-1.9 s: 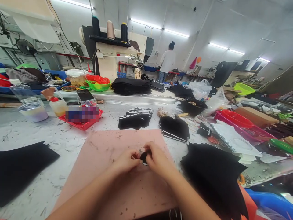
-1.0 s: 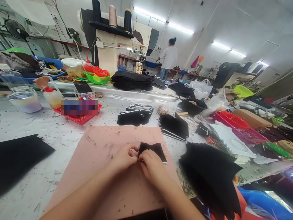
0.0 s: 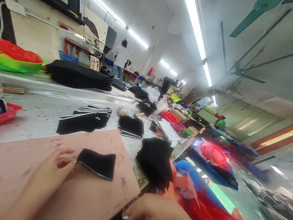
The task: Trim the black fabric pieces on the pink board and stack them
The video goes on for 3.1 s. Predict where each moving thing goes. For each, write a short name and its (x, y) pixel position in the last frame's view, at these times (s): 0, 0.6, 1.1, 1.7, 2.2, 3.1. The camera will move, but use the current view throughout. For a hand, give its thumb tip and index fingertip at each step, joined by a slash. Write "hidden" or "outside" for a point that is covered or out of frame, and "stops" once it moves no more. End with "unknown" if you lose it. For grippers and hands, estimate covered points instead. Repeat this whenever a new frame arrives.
small black fabric piece with taped edge: (97, 164) (107, 168) (103, 173) (99, 174) stops
large curved black fabric panel: (155, 160) (155, 162) (155, 165) (98, 210) (97, 202) (100, 217)
left hand: (71, 160)/(71, 154) (84, 188)/(95, 187) (69, 182)/(77, 178) outside outside/(92, 214) outside
right hand: outside (160, 145)/(157, 139) (163, 149)/(160, 151) (104, 189)/(107, 195) (104, 186)/(107, 193) (106, 191)/(108, 198)

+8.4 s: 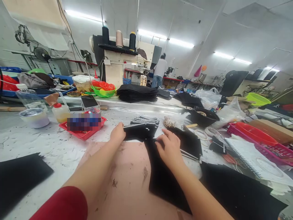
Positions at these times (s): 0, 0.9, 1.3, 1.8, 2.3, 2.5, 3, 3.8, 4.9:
small black fabric piece with taped edge: (152, 145) (160, 148) (160, 148) (160, 148) (160, 148) (160, 148) (159, 164) (147, 173) (153, 171)
large curved black fabric panel: (165, 180) (168, 178) (168, 178) (168, 178) (168, 178) (166, 179) (152, 202) (137, 217) (147, 208)
rectangular black fabric piece with taped edge: (136, 131) (138, 206) outside outside outside outside outside outside outside
left hand: (127, 131)/(124, 128) (139, 184)/(135, 176) outside outside outside/(120, 213) outside outside outside outside
right hand: (159, 142)/(157, 141) (144, 176)/(138, 179) outside (179, 210)/outside (185, 209)/(185, 210) (174, 184)/(178, 171) (161, 195)/(158, 181) (149, 212)/(146, 192) (156, 218)/(158, 190)

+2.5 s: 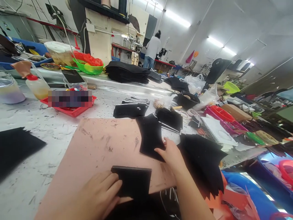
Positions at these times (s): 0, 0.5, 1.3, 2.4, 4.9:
small black fabric piece with taped edge: (148, 122) (146, 131) (137, 138) (141, 137) hidden
large curved black fabric panel: (152, 143) (140, 155) (129, 165) (136, 161) hidden
rectangular black fabric piece with taped edge: (133, 182) (130, 193) (135, 201) (142, 199) hidden
left hand: (117, 187)/(123, 184) (114, 199)/(118, 195) (124, 206)/(122, 186) (135, 210)/(133, 176) unknown
right hand: (157, 147)/(161, 139) (147, 152)/(145, 145) (138, 165)/(136, 154) (143, 168)/(145, 153) unknown

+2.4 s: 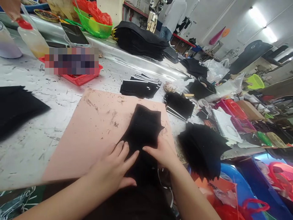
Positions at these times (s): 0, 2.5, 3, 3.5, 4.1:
small black fabric piece with taped edge: hidden (176, 104) (176, 104) (174, 95) (154, 118)

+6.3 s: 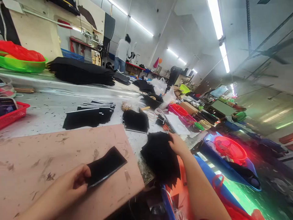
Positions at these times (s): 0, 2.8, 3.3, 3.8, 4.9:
small black fabric piece with taped edge: hidden (101, 175) (102, 173) (104, 170) (105, 169)
large curved black fabric panel: (161, 156) (119, 205) (124, 192) (126, 193) (121, 199)
right hand: (169, 141)/(166, 134) (118, 177)/(122, 177) (131, 168)/(134, 172) (131, 165)/(134, 171) (121, 169)/(134, 167)

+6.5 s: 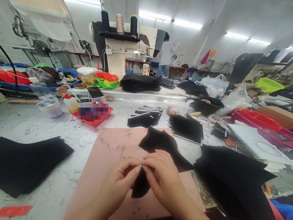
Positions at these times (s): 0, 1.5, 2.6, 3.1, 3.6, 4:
small black fabric piece with taped edge: (152, 137) (152, 137) (152, 137) (154, 141) (145, 143) (145, 143)
large curved black fabric panel: (170, 152) (170, 152) (170, 152) (164, 161) (140, 170) (139, 170)
rectangular black fabric piece with taped edge: (141, 182) outside (148, 194) (149, 198) (151, 203) (151, 205)
left hand: (140, 166)/(141, 172) (162, 197)/(158, 207) (127, 177)/(130, 179) (128, 204)/(137, 196) (136, 216)/(137, 200) (138, 217)/(138, 198)
right hand: (149, 166)/(144, 165) (162, 194)/(159, 196) (192, 194)/(197, 205) (169, 157)/(166, 152) (152, 165)/(150, 153) (150, 168)/(147, 154)

